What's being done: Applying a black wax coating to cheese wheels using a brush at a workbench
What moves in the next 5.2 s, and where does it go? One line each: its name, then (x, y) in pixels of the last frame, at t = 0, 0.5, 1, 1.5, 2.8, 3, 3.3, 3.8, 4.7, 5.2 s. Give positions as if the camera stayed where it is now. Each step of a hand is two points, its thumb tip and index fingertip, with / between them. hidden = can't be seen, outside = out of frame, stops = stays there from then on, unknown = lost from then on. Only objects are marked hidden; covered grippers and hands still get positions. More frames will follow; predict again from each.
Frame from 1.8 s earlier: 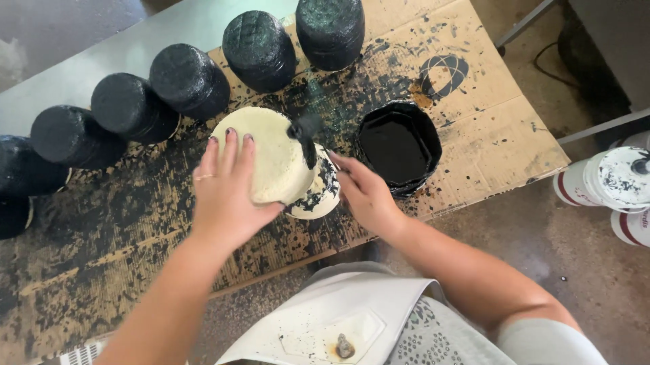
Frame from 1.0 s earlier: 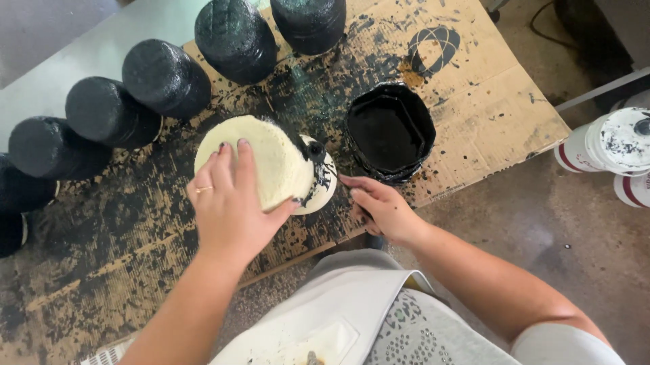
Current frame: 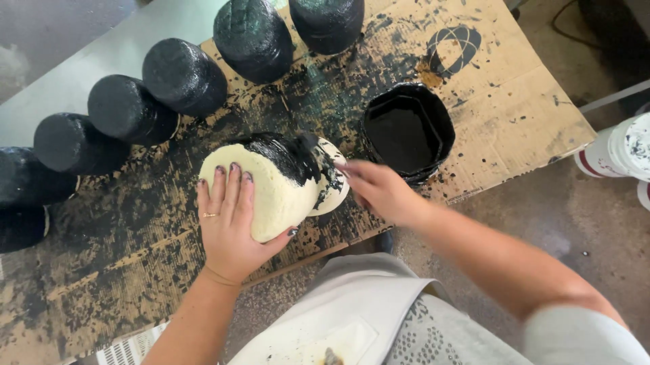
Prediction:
pale cheese wheel partly coated in black wax: (261, 187) (262, 180) (264, 182) (255, 190) (245, 192) (250, 184) (259, 167) (261, 174) (260, 191) (252, 194)
small black paint roller: (310, 143) (310, 149) (312, 173) (305, 148) (300, 174) (275, 137) (313, 150) (316, 162) (306, 160) (305, 161)
left hand: (292, 226)/(247, 178) (297, 212)/(252, 162) (298, 217)/(250, 166) (282, 228)/(227, 189) (281, 225)/(220, 185) (294, 209)/(242, 163) (306, 192)/(255, 139) (303, 206)/(254, 145) (284, 229)/(233, 172) (278, 234)/(221, 181)
right hand: (350, 180)/(338, 165) (353, 184)/(338, 166) (362, 214)/(347, 189) (347, 179)/(332, 165) (354, 213)/(336, 196) (330, 170)/(312, 156) (360, 198)/(345, 178) (359, 201)/(344, 180) (354, 199)/(339, 183) (352, 197)/(336, 182)

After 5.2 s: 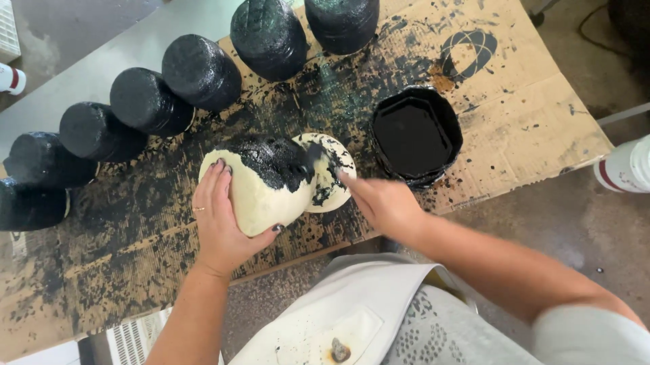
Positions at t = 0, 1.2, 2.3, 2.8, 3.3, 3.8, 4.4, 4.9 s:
pale cheese wheel partly coated in black wax: (257, 185) (255, 179) (271, 163) (272, 164) (269, 168) (275, 168) (281, 162) (283, 160)
small black paint roller: (311, 156) (319, 185) (302, 118) (294, 110) (286, 124) (343, 144) (324, 127) (322, 117)
left hand: (280, 225)/(228, 171) (276, 214)/(227, 161) (309, 191)/(257, 130) (314, 185)/(261, 128) (304, 199)/(260, 132) (286, 212)/(270, 145) (306, 192)/(268, 138) (312, 191)/(270, 138)
right hand: (355, 194)/(340, 178) (359, 204)/(361, 207) (343, 148)/(347, 181) (334, 139)/(343, 172) (329, 160)/(332, 190) (368, 174)/(378, 206) (350, 159)/(356, 188) (346, 149)/(357, 179)

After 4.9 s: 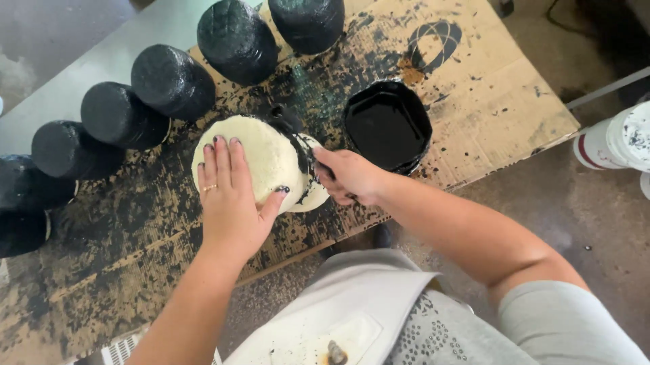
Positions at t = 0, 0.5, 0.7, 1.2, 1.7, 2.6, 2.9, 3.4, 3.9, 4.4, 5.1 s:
pale cheese wheel partly coated in black wax: (251, 164) (245, 168) (245, 166) (245, 165) (250, 166) (254, 159) (255, 161) (257, 169) (258, 157) (261, 148) (258, 154)
small black paint roller: (286, 119) (267, 116) (297, 170) (308, 172) (389, 113) (390, 118) (391, 116) (397, 115) (402, 107) (397, 120) (339, 131)
left hand: (283, 193)/(236, 143) (285, 192)/(235, 146) (281, 194)/(233, 144) (280, 198)/(231, 143) (267, 203)/(241, 144) (291, 171)/(243, 133) (291, 178)/(242, 137) (263, 189)/(248, 150) (292, 175)/(271, 124) (278, 135)/(263, 117) (268, 155)/(251, 109)
right hand: (314, 148)/(327, 178) (302, 149)/(317, 183) (333, 202)/(349, 242) (352, 194)/(369, 226) (431, 143)/(427, 143) (424, 153)/(427, 147) (422, 155)/(426, 148) (435, 148)/(432, 141) (434, 151)/(435, 132) (434, 149)/(429, 140) (385, 172)/(373, 156)

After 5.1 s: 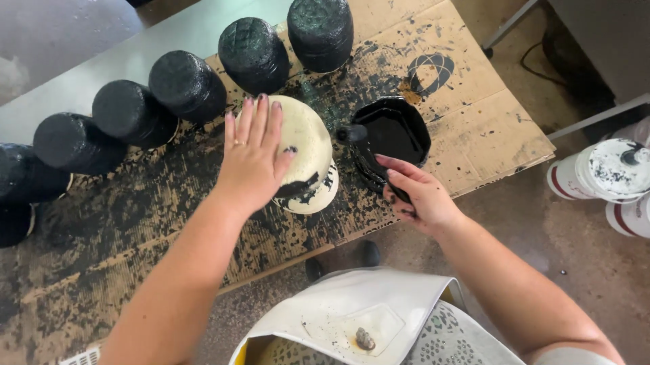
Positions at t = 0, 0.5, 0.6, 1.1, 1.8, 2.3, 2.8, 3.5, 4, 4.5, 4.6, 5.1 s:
pale cheese wheel partly coated in black wax: (282, 147) (275, 156) (275, 158) (269, 167) (272, 145) (268, 144) (267, 146) (268, 149) (257, 155) (258, 153) (258, 154) (247, 153)
small black paint roller: (352, 135) (302, 101) (312, 118) (298, 115) (327, 143) (320, 164) (319, 167) (328, 159) (316, 153) (323, 147) (331, 143) (296, 201)
left hand: (293, 147)/(278, 107) (285, 171)/(264, 126) (284, 176)/(263, 131) (284, 195)/(256, 151) (286, 155)/(269, 111) (280, 156)/(272, 112) (279, 159)/(278, 113) (277, 161)/(279, 116) (260, 166)/(260, 123) (262, 164)/(262, 122) (262, 166)/(262, 123) (243, 167)/(242, 123)
right hand: (393, 174)/(382, 159) (345, 136)/(334, 124) (364, 160)/(352, 147) (342, 150)/(332, 139) (348, 201)/(341, 177) (335, 222)/(332, 199) (319, 234)/(321, 212) (317, 217)/(323, 198) (329, 211)/(327, 186) (326, 201)/(331, 182) (330, 194)/(344, 174) (311, 244)/(310, 248)

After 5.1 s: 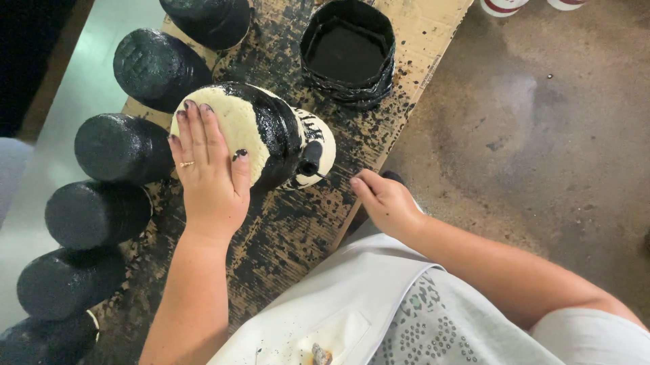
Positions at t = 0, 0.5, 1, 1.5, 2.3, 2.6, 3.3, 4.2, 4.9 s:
pale cheese wheel partly coated in black wax: (236, 136) (234, 138) (234, 136) (242, 122) (243, 134) (249, 137) (254, 122) (272, 93) (274, 127)
small black paint roller: (310, 159) (301, 168) (274, 111) (299, 140) (277, 114) (273, 102) (317, 121) (256, 37) (321, 113)
left hand: (243, 152)/(208, 109) (238, 156)/(202, 115) (238, 157)/(200, 117) (251, 148)/(213, 106) (250, 175)/(211, 132) (267, 182)/(229, 139) (278, 157)/(248, 114) (285, 121)/(257, 78) (292, 161)/(241, 136)
right hand: (354, 184)/(355, 191) (340, 191)/(335, 198) (316, 127)/(329, 153) (340, 160)/(352, 177) (322, 122)/(341, 147) (320, 101)/(350, 115) (365, 114)/(392, 133) (301, 42)/(340, 49) (365, 103)/(364, 121)

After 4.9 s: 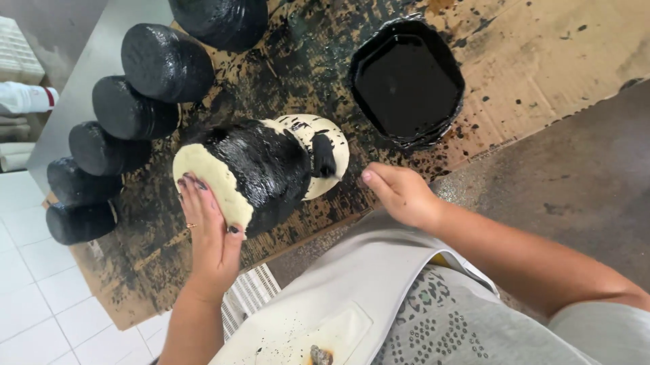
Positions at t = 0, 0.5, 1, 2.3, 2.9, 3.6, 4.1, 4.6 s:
pale cheese wheel partly coated in black wax: (243, 177) (244, 185) (245, 190) (251, 192) (247, 195) (232, 181) (235, 173) (224, 183)
small black paint roller: (323, 155) (294, 145) (298, 156) (239, 118) (291, 163) (321, 184) (321, 162) (316, 134)
left hand: (238, 224)/(203, 179) (240, 245)/(201, 200) (248, 251)/(219, 217) (252, 256)/(225, 220) (255, 255)/(223, 223) (236, 222)/(206, 178) (255, 199)/(225, 153) (222, 198)/(220, 145)
right hand: (369, 172)/(363, 183) (334, 160)/(366, 176) (344, 161)/(367, 164) (280, 117)/(319, 130) (333, 172)/(369, 178) (353, 199)/(376, 227) (362, 187)/(375, 199) (359, 164)/(369, 182)

